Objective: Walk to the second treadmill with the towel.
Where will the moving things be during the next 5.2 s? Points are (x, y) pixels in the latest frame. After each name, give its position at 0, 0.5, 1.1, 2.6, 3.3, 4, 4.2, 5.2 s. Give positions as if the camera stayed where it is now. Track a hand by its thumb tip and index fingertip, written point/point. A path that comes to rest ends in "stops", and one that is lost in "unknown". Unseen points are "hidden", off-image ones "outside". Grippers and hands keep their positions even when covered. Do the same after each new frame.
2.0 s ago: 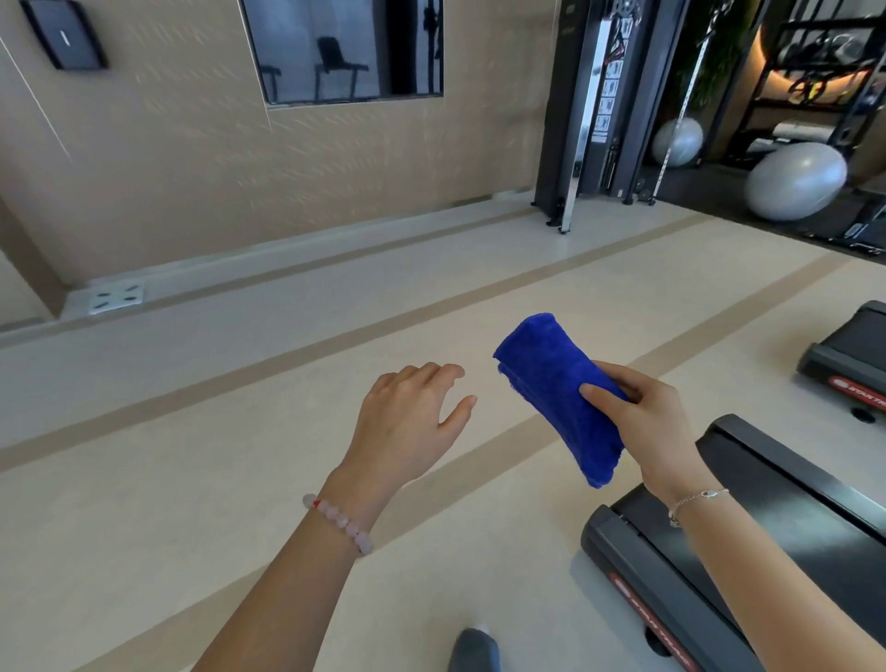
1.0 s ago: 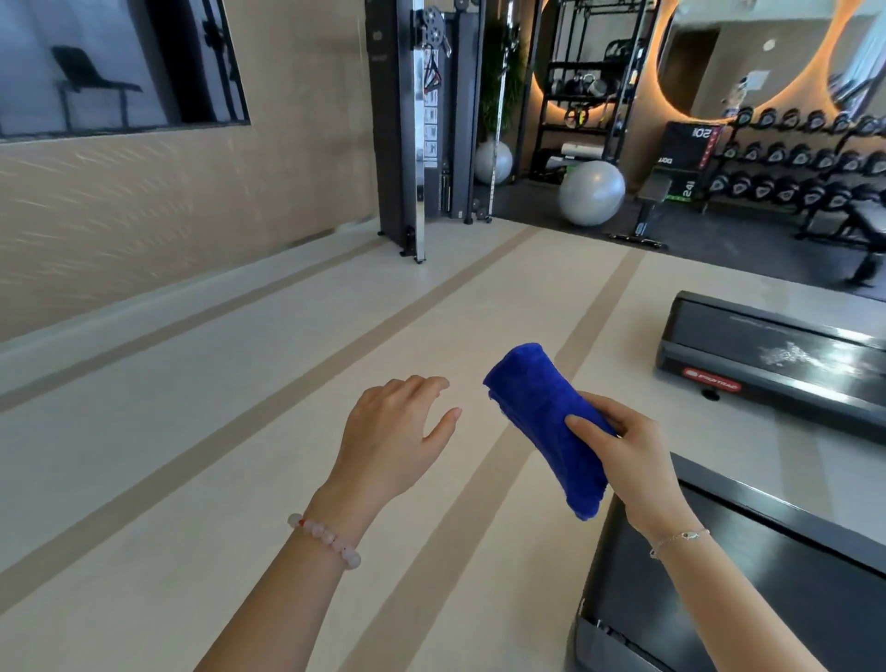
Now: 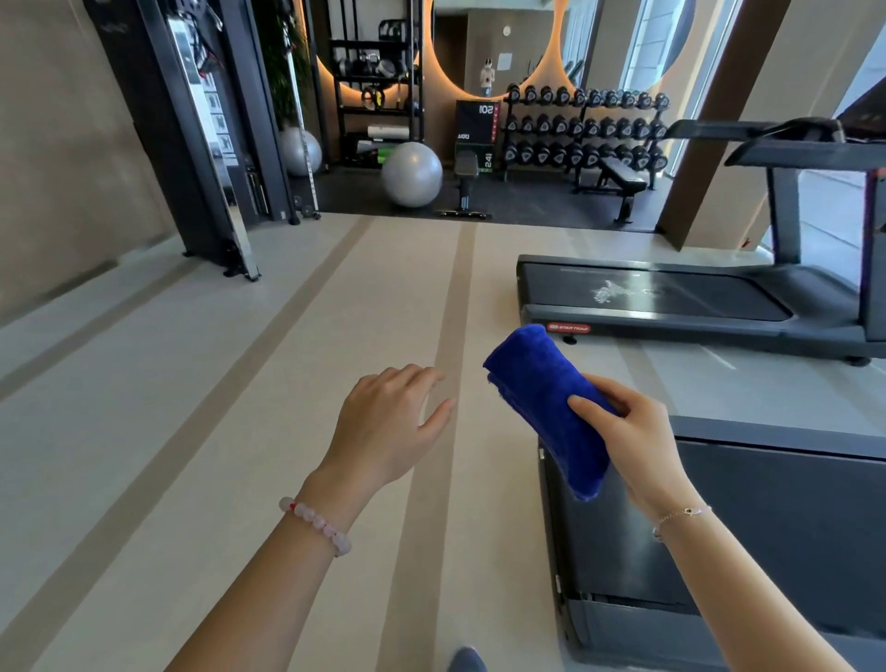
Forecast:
folded blue towel: (552, 405) (565, 307) (537, 256) (546, 181) (572, 167) (610, 170) (620, 175) (597, 210)
left hand: (448, 396)/(439, 378) (497, 299)/(492, 290) (490, 249)/(487, 244) (528, 177)/(529, 177) (558, 165)/(559, 164) (591, 170)/(589, 170) (597, 175)/(593, 176) (577, 216)/(572, 219)
right hand: (574, 396)/(569, 373) (579, 303)/(577, 285) (548, 252)/(548, 239) (553, 180)/(552, 173) (578, 167)/(576, 159) (615, 171)/(614, 164) (624, 175)/(622, 169) (601, 210)/(598, 205)

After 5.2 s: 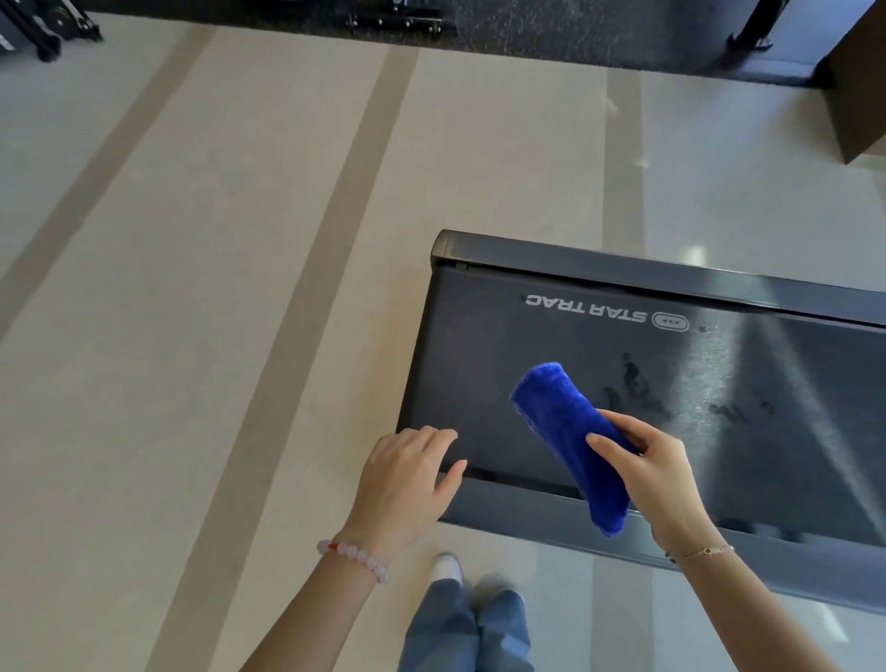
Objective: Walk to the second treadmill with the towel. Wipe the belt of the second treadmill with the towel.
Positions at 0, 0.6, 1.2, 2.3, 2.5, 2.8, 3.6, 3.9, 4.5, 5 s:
folded blue towel: (573, 441) (490, 428) (448, 433) (427, 382) (427, 388) (413, 429) (439, 338) (446, 304) (470, 278) (482, 283)
left hand: (463, 459)/(455, 435) (440, 471)/(436, 456) (427, 472)/(412, 458) (418, 462)/(403, 448) (418, 463)/(404, 449) (414, 472)/(397, 458) (427, 430)/(414, 415) (439, 399)/(429, 384) (455, 376)/(447, 362) (457, 372)/(449, 354)
right hand: (591, 436)/(586, 413) (500, 426)/(491, 416) (458, 441)/(450, 427) (436, 388)/(426, 375) (437, 394)/(427, 382) (427, 435)/(414, 424) (448, 343)/(440, 333) (456, 309)/(447, 299) (479, 284)/(474, 272) (490, 291)/(485, 279)

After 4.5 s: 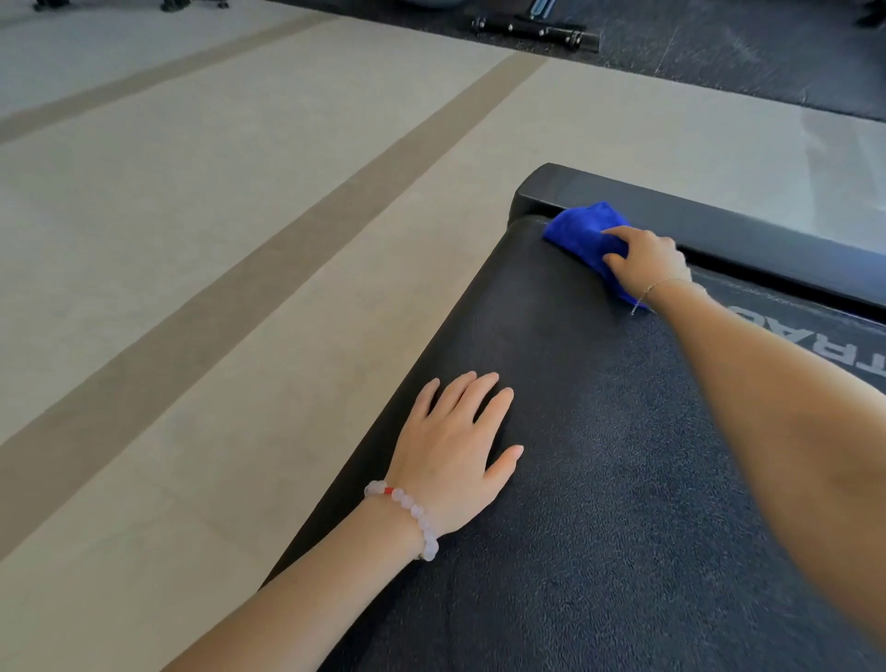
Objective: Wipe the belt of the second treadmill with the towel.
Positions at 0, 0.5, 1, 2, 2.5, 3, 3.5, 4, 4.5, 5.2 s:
folded blue towel: (592, 241) (621, 254) (595, 340) (455, 637) outside outside (626, 522) (668, 395) (695, 286) (752, 311)
left hand: (515, 440)/(497, 400) (521, 430)/(510, 379) (490, 518)/(485, 441) outside/(333, 643) outside/(368, 659) outside/(442, 619) outside/(523, 551) (623, 516)/(607, 442) (661, 460)/(655, 401) (664, 475)/(648, 406)
right hand: (613, 255)/(605, 232) (637, 272)/(629, 249) (621, 372)/(607, 334) outside/(463, 630) outside outside/(555, 665) (671, 572)/(644, 513) (705, 430)/(686, 390) (723, 308)/(709, 280) (783, 340)/(767, 309)

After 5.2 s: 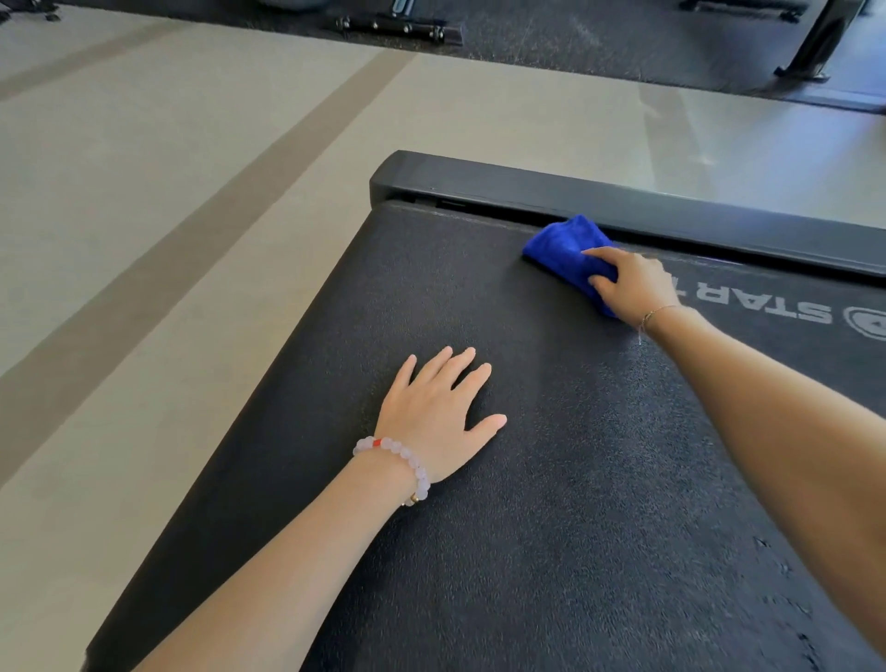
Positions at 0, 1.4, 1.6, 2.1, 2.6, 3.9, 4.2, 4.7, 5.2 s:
folded blue towel: (573, 258) outside outside outside (644, 495) (701, 266) (726, 287) (743, 406) (767, 554)
left hand: (500, 408)/(487, 353) outside/(380, 601) outside/(394, 603) outside/(491, 628) (583, 614)/(557, 531) (632, 435)/(617, 406) (644, 456)/(628, 431) (659, 556)/(634, 508) (646, 649)/(642, 562)
right hand: (598, 278)/(585, 254) outside outside outside (685, 542)/(665, 492) (723, 287)/(717, 264) (752, 311)/(742, 288) (778, 452)/(763, 411) (828, 623)/(799, 560)

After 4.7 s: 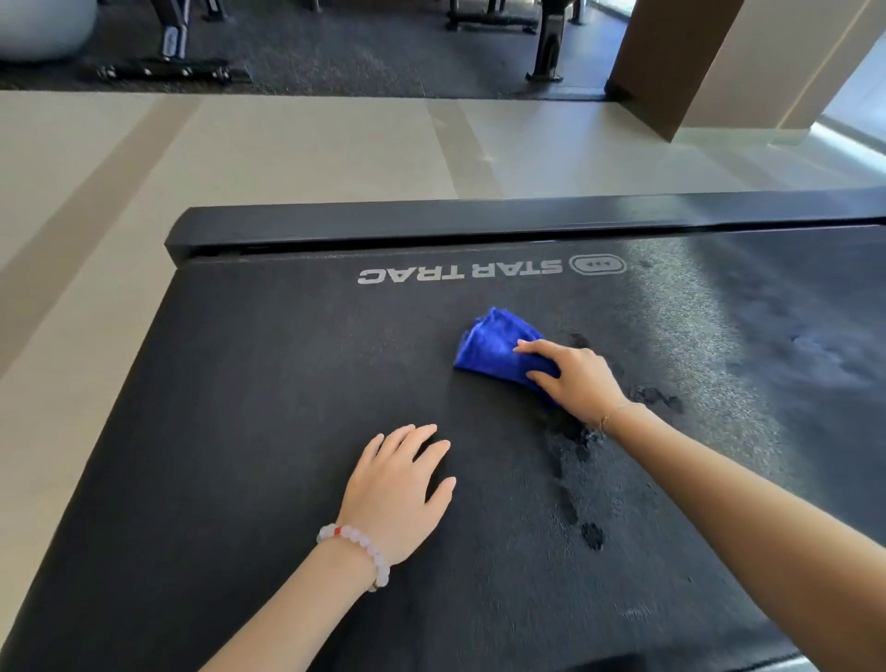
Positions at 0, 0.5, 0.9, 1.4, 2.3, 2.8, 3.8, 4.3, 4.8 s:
folded blue towel: (504, 349) (525, 445) (547, 503) (568, 597) (594, 457) (624, 517) (603, 397) (576, 292) (563, 252)
left hand: (453, 476)/(445, 450) (455, 543)/(448, 486) (453, 571)/(445, 519) (448, 585)/(441, 540) (512, 555)/(504, 511) (527, 484)/(527, 450) (516, 417)/(523, 386) (519, 369)/(514, 351) (528, 360)/(521, 345)
right hand: (530, 373)/(517, 348) (564, 473)/(543, 441) (585, 537)/(560, 502) (616, 640)/(585, 600) (627, 490)/(612, 454) (661, 569)/(643, 527) (622, 429)/(618, 400) (589, 307)/(589, 289) (574, 273)/(575, 252)

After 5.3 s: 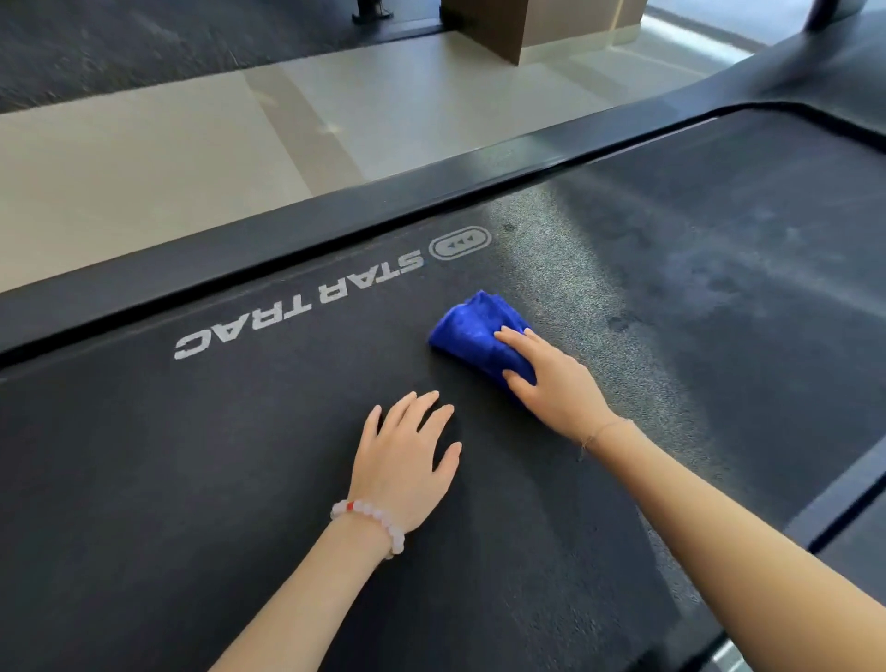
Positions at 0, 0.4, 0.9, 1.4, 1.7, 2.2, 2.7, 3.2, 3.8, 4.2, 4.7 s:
folded blue towel: (482, 337) (580, 466) (607, 485) (578, 377) (530, 302) (490, 227) (534, 253) (633, 378) (710, 455) (709, 394) (614, 289)
left hand: (456, 437)/(451, 395) (491, 459)/(484, 424) (503, 464)/(492, 429) (505, 438)/(490, 409) (505, 408)/(493, 377) (507, 374)/(498, 351) (519, 385)/(507, 353) (583, 450)/(566, 419) (601, 472)/(584, 435) (604, 456)/(586, 424) (584, 412)/(574, 388)
right hand: (508, 371)/(497, 329) (612, 526)/(598, 464) (646, 545)/(629, 484) (607, 413)/(592, 367) (556, 328)/(541, 294) (515, 245)/(504, 219) (560, 275)/(548, 246) (666, 420)/(650, 368) (739, 507)/(733, 448) (738, 435)/(732, 385) (636, 314)/(626, 278)

